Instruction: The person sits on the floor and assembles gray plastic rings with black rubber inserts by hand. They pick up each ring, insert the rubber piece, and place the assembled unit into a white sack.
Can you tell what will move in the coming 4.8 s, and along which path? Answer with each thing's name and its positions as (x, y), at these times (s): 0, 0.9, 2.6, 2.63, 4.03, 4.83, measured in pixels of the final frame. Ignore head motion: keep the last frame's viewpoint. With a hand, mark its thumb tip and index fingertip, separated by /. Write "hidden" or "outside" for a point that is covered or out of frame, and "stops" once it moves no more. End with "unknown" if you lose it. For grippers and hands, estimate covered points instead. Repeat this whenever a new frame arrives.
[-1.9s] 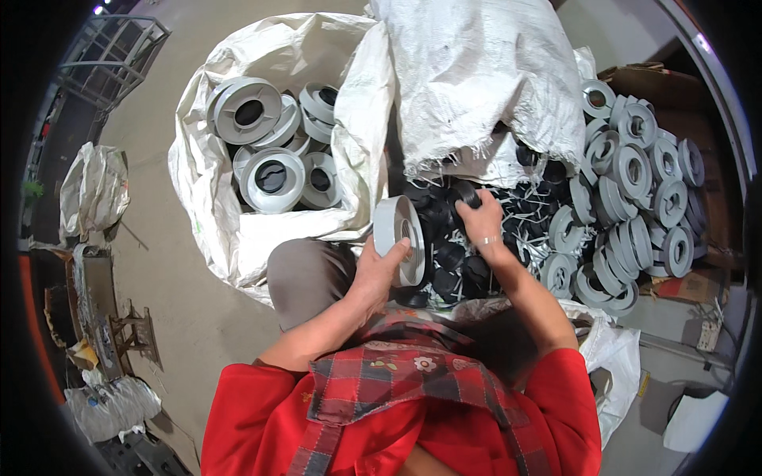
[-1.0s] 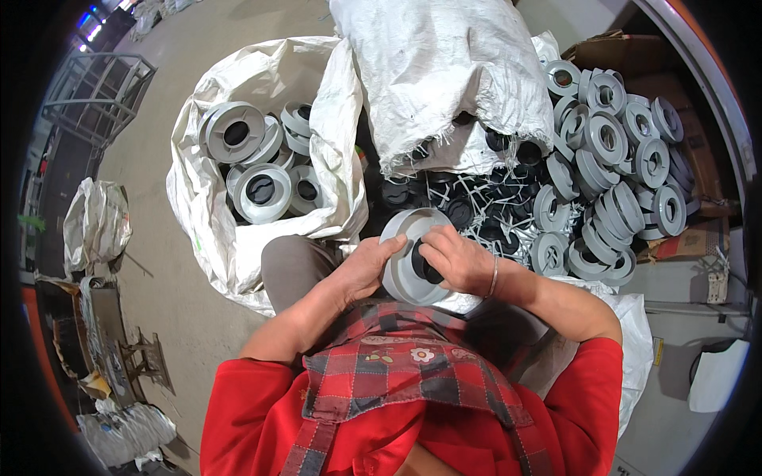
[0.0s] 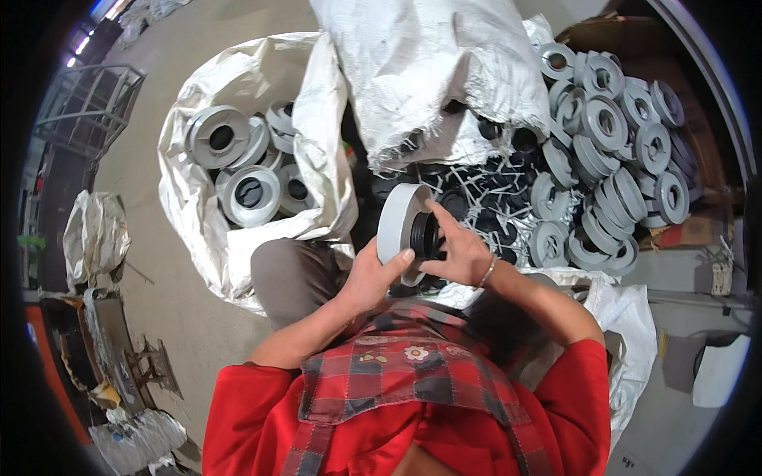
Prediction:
gray plastic ring: (405, 233) (278, 182) stops
black rubber insert: (425, 236) (277, 176) (277, 176) (277, 176) (277, 176) hidden
gray plastic ring: (549, 245) (467, 229) (403, 237) (404, 233) (417, 222) (280, 161)
black rubber insert: hidden hidden (422, 237) (423, 232) (431, 233) (282, 144)
left hand: (402, 251)/(402, 239) (424, 237)/(423, 239) (398, 240)/(404, 236) (400, 243)/(403, 237) (421, 259)/(411, 243) (402, 240)/(396, 213)
right hand: (417, 250)/(425, 223) (473, 278)/(464, 237) (420, 260)/(416, 215) (417, 254)/(421, 208) (438, 230)/(433, 244) (519, 243)/(531, 218)

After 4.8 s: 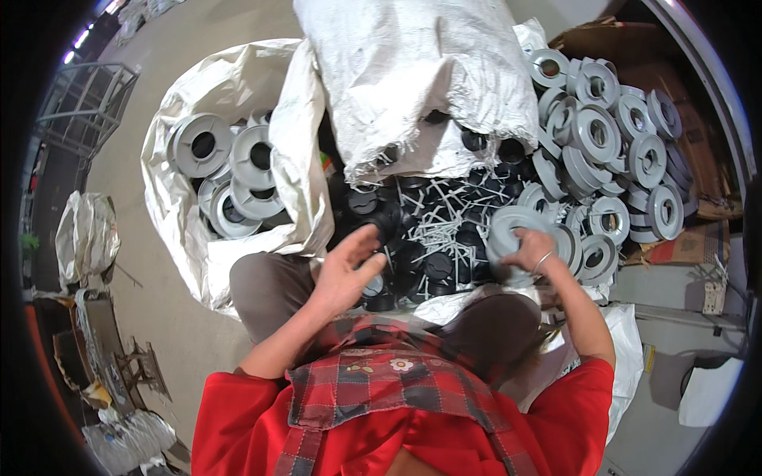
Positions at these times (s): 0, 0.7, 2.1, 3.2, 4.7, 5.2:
gray plastic ring: (519, 242) (346, 250) (363, 245) (227, 182) stops
black rubber insert: hidden hidden (388, 243) (232, 181) stops
gray plastic ring: hidden hidden hidden (359, 241) (368, 271) (370, 282)
left hand: (379, 258)/(374, 229) (338, 247)/(337, 247) (361, 271)/(362, 258) (360, 271)/(346, 241) (348, 253)/(366, 256) (352, 265)/(368, 266)
right hand: (505, 260)/(519, 234) (369, 210)/(364, 187) (379, 262)/(388, 258) (385, 220)/(395, 212) (396, 278)/(367, 264) (394, 291)/(368, 279)

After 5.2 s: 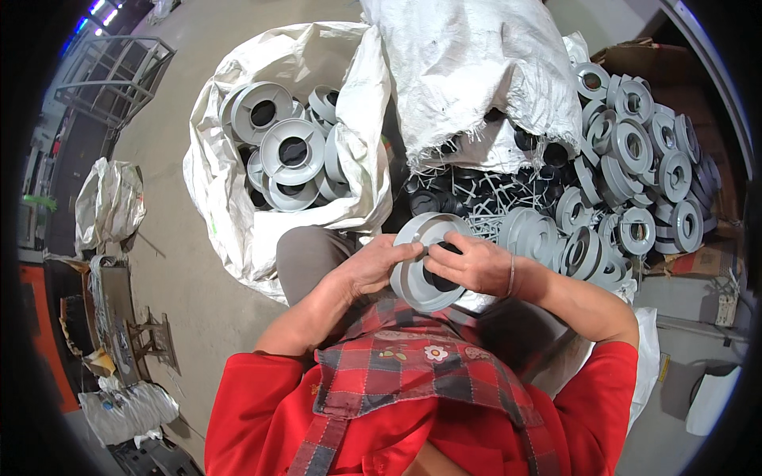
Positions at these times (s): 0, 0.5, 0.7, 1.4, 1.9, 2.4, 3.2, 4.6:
gray plastic ring: (430, 261) (423, 231) (382, 173) (280, 166) stops
black rubber insert: (443, 267) (440, 235) (409, 224) (291, 184) stops
gray plastic ring: hidden (522, 231) (522, 231) (401, 241) (416, 231) (434, 251) (283, 116) (286, 132)
black rubber insert: hidden hidden hidden (431, 207) (432, 234) (446, 258) (278, 120) (283, 129)
gray plastic ring: hidden (519, 230) (519, 230) (519, 230) (519, 230) (519, 230) (518, 237) (428, 216)
left hand: (418, 241)/(429, 245) (426, 245)/(423, 221) (395, 222)/(366, 174) (403, 234)/(406, 237) (407, 224)/(416, 225) (419, 238)/(430, 241) (357, 171)/(276, 125) (415, 211)/(425, 212)
right hand: (454, 270)/(432, 256) (433, 257)/(447, 211) (468, 219)/(482, 216) (429, 218)/(431, 208) (437, 247)/(443, 232) (456, 277)/(434, 238) (507, 223)/(502, 207) (441, 241)/(447, 195)

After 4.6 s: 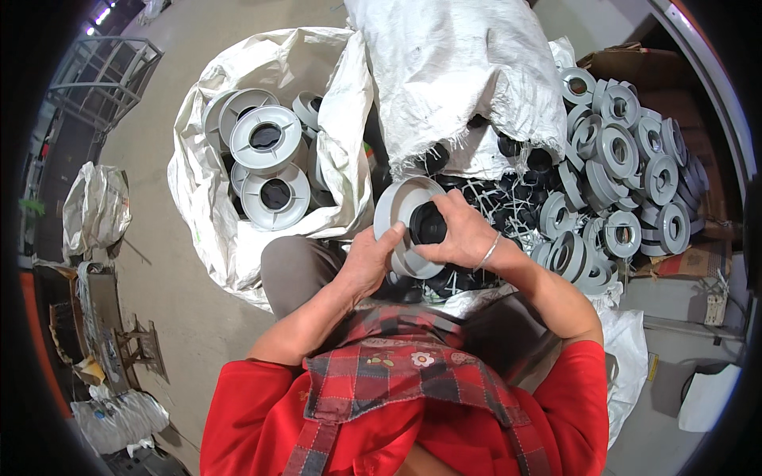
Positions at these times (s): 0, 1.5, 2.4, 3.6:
gray plastic ring: (411, 227) (247, 118) stops
black rubber insert: (429, 224) (245, 115) (245, 115) hidden
gray plastic ring: hidden (417, 241) (419, 233) (224, 111)
black rubber insert: hidden hidden (436, 232) (223, 111)
gray plastic ring: hidden hidden (546, 264) (424, 234)
left hand: (397, 222)/(407, 222) (401, 235)/(402, 233) (412, 237)/(420, 231) (377, 213)/(340, 172)
right hand: (424, 251)/(430, 204) (441, 185)/(443, 183) (429, 246)/(441, 201) (432, 237)/(451, 219)

